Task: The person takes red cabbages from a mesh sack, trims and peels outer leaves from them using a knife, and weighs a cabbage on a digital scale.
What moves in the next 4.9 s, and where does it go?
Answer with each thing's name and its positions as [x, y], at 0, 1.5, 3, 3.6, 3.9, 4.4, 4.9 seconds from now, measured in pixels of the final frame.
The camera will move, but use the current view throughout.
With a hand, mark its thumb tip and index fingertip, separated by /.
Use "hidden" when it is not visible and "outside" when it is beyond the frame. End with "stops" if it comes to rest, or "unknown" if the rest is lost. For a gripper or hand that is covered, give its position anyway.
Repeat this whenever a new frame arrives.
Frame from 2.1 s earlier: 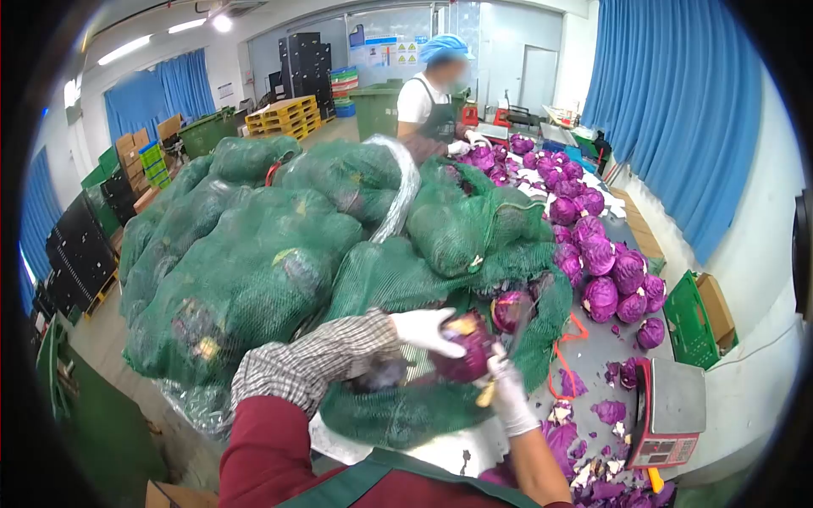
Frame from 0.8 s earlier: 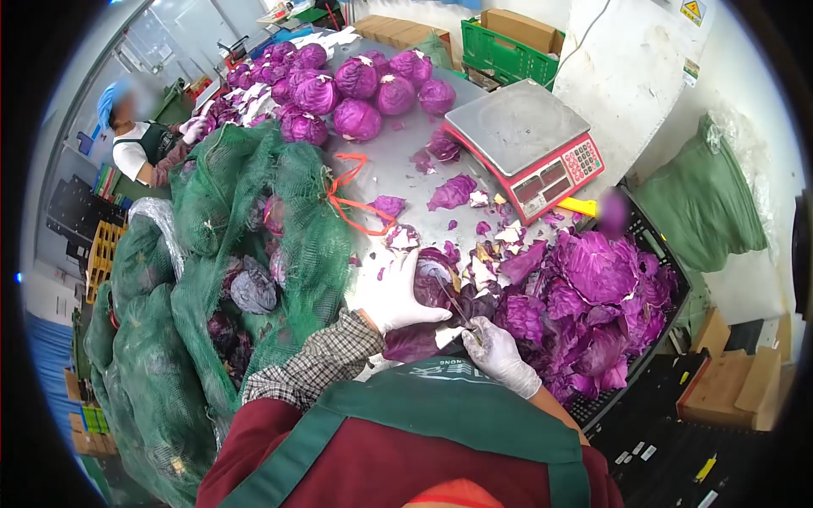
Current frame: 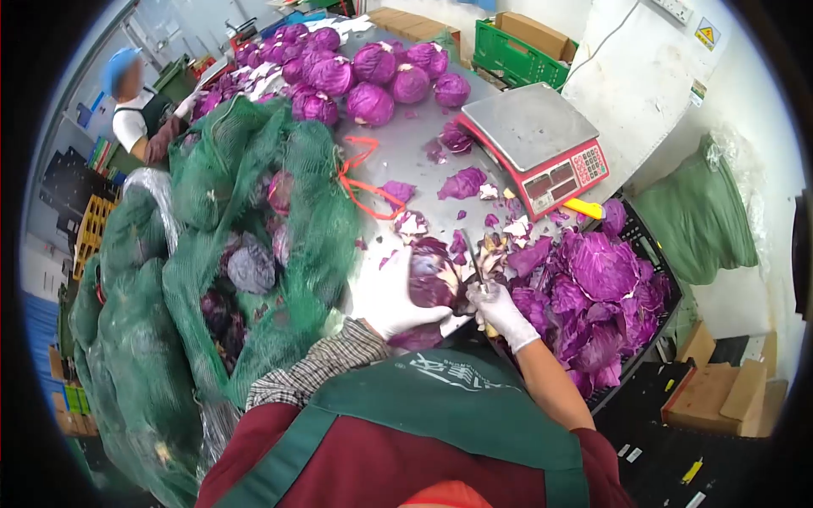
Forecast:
red cabbage: [429, 276] [451, 265] [436, 299] [427, 313] [410, 301] [431, 302] [408, 278]
curved knife with wooden handle: [478, 271] [485, 246] [465, 279] [497, 256] [635, 265] [449, 273] [541, 275]
left hand: [444, 311]/[407, 242] [475, 294]/[437, 231] [455, 315]/[420, 249] [421, 337]/[411, 276] [409, 322]/[390, 269] [433, 320]/[419, 262] [394, 283]/[385, 261]
right hand: [465, 292]/[467, 286] [484, 239]/[487, 239] [464, 284]/[470, 274] [494, 267]/[497, 264] [622, 264]/[632, 255] [460, 291]/[465, 284] [526, 275]/[541, 260]

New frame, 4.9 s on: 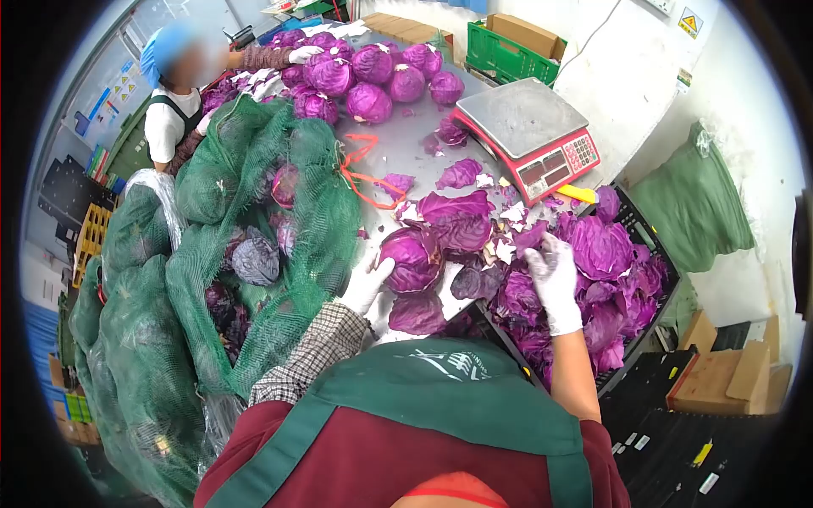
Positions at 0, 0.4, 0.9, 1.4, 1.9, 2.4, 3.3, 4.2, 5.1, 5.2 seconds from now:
red cabbage: [410, 260] [418, 274] [415, 278] [397, 280] [425, 264] [429, 252] [425, 271] [449, 266] [433, 247] [430, 249]
curved knife with wooden handle: [539, 251] [448, 235] [463, 251] [529, 229] [468, 259] [457, 243] [484, 218] [473, 261] [489, 241] [465, 257]
left hand: [397, 264]/[388, 245] [410, 288]/[395, 244] [404, 287]/[392, 253] [396, 272]/[387, 249] [438, 292]/[408, 223] [449, 277]/[405, 217] [436, 304]/[404, 247] [449, 292]/[438, 233] [426, 277]/[410, 222] [427, 278]/[408, 221]
right hand: [524, 252]/[537, 238] [439, 259]/[446, 243] [446, 267]/[454, 264] [521, 241]/[530, 233] [461, 262]/[465, 240] [455, 253]/[454, 227] [485, 225]/[483, 231] [469, 272]/[477, 236] [479, 251]/[494, 230] [452, 270]/[466, 243]

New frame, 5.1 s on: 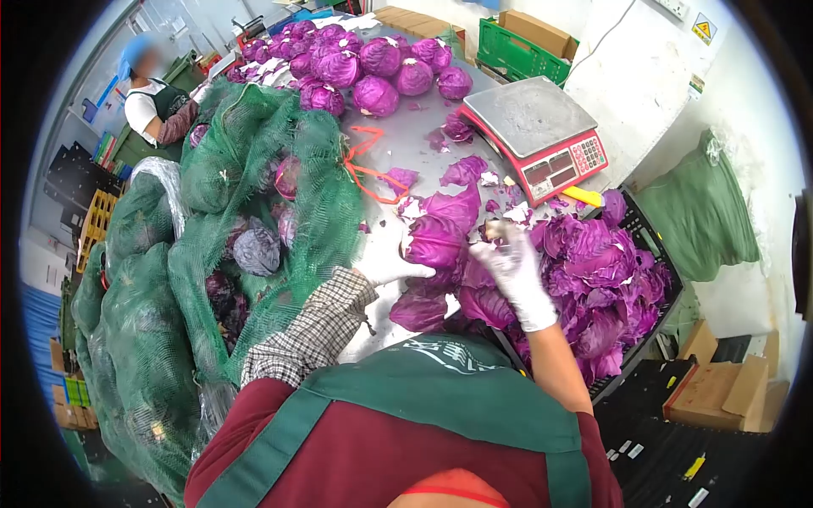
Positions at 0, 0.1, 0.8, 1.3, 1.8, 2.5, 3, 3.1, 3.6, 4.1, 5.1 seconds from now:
red cabbage: [433, 244] [430, 246] [404, 229] [378, 286] [388, 289] [388, 266] [422, 289] [423, 290] [405, 243] [421, 249] [428, 245]
curved knife with wooden handle: [489, 241] [465, 256] [479, 240] [528, 219] [533, 212] [516, 232] [436, 185] [468, 176] [456, 228] [450, 237] [448, 221]
left hand: [424, 275]/[412, 218] [426, 276]/[409, 217] [410, 213]/[393, 199] [377, 300]/[350, 248] [356, 275]/[385, 252] [386, 233]/[412, 221] [389, 242]/[403, 225] [381, 243]/[391, 223] [413, 258]/[388, 221] [427, 271]/[400, 218] [440, 268]/[411, 214]
right hand: [478, 251]/[495, 230] [450, 268]/[466, 242] [474, 260]/[479, 253] [518, 231]/[525, 220] [535, 226]/[542, 213] [508, 248]/[514, 223] [433, 213]/[432, 198] [472, 210]/[464, 196] [445, 253]/[452, 234] [450, 252]/[451, 237] [447, 221]/[453, 230]

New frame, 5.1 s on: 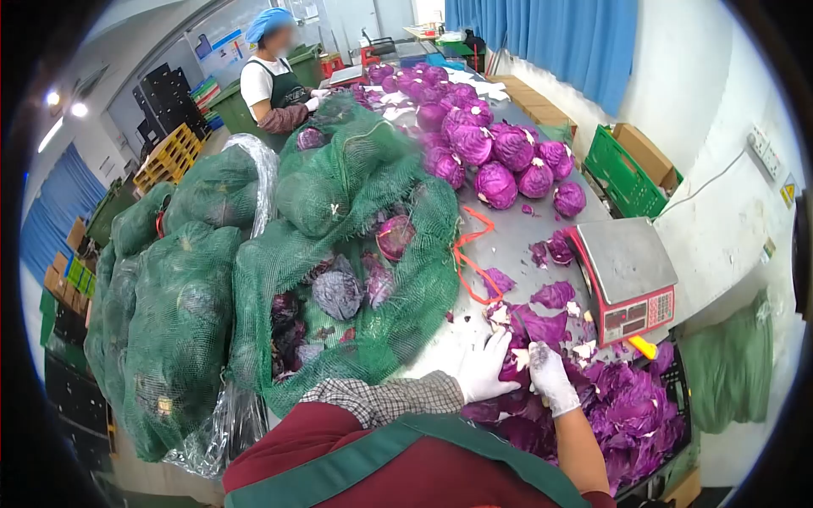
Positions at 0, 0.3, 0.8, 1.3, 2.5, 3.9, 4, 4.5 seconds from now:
red cabbage: [511, 366] [493, 382] [467, 388] [502, 386] [504, 369] [496, 375] [504, 380] [475, 373]
curved knife with wooden handle: [531, 345] [529, 351] [613, 392] [538, 372] [533, 389] [614, 382] [596, 388] [604, 376]
left hand: [512, 387]/[507, 334] [486, 394]/[484, 345] [462, 387]/[466, 353] [502, 395]/[506, 351] [504, 363]/[508, 346] [480, 363]/[501, 336] [489, 372]/[514, 335] [463, 343]/[491, 327]
right hand: [531, 346]/[531, 353] [527, 353]/[529, 355] [621, 372]/[612, 372] [521, 396]/[541, 366] [529, 407]/[536, 387] [592, 397]/[608, 387] [565, 406]/[589, 378] [580, 386]/[589, 373]

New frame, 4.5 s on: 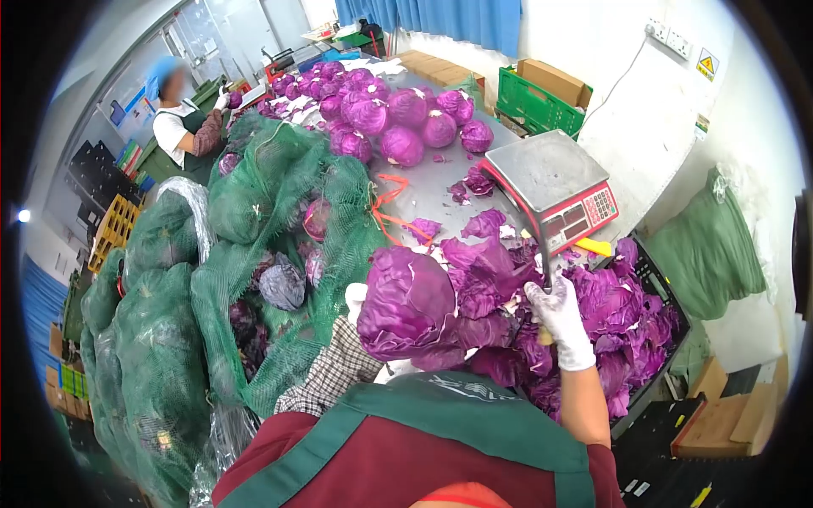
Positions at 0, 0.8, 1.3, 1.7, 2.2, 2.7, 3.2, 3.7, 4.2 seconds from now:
red cabbage: [406, 304] [395, 250] [428, 220] [432, 232] [445, 216] [442, 218] [452, 226] [436, 264] [441, 261]
curved knife with wooden handle: [546, 273] [531, 244] [465, 198] [460, 217] [464, 204] [459, 205] [483, 193] [499, 224] [565, 254]
left hand: [382, 276]/[408, 257] [363, 250]/[389, 233] [404, 214]/[436, 210] [413, 231]/[432, 247] [450, 243]/[424, 208] [454, 248]/[429, 212] [456, 258]/[436, 220] [428, 258]/[425, 246] [427, 271]/[417, 239]
right hand: [524, 289]/[530, 275] [509, 272]/[513, 256] [452, 211]/[454, 204] [450, 217]/[451, 223] [463, 210]/[465, 206] [460, 207]/[464, 202] [481, 198]/[482, 211] [492, 230]/[488, 232] [552, 265]/[562, 244]

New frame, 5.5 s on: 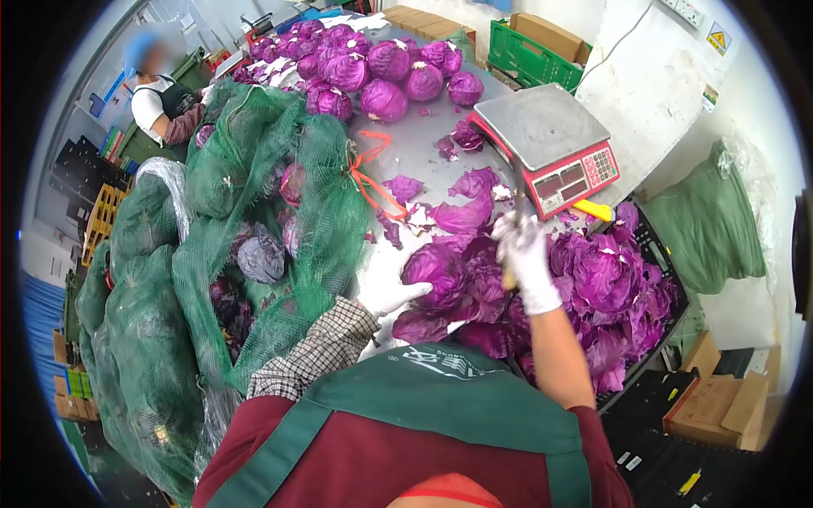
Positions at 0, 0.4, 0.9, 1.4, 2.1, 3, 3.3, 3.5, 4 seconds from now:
curved knife with wooden handle: [517, 216] [471, 264] [464, 260] [494, 250] [474, 258] [478, 255] [474, 254] [470, 252] [493, 231]
right hand: [489, 233]/[494, 223] [461, 277]/[464, 258] [463, 270]/[468, 260] [480, 261]/[477, 257] [455, 270]/[461, 255] [472, 258]/[469, 251] [469, 265]/[466, 255] [467, 265]/[464, 255] [480, 238]/[480, 237]

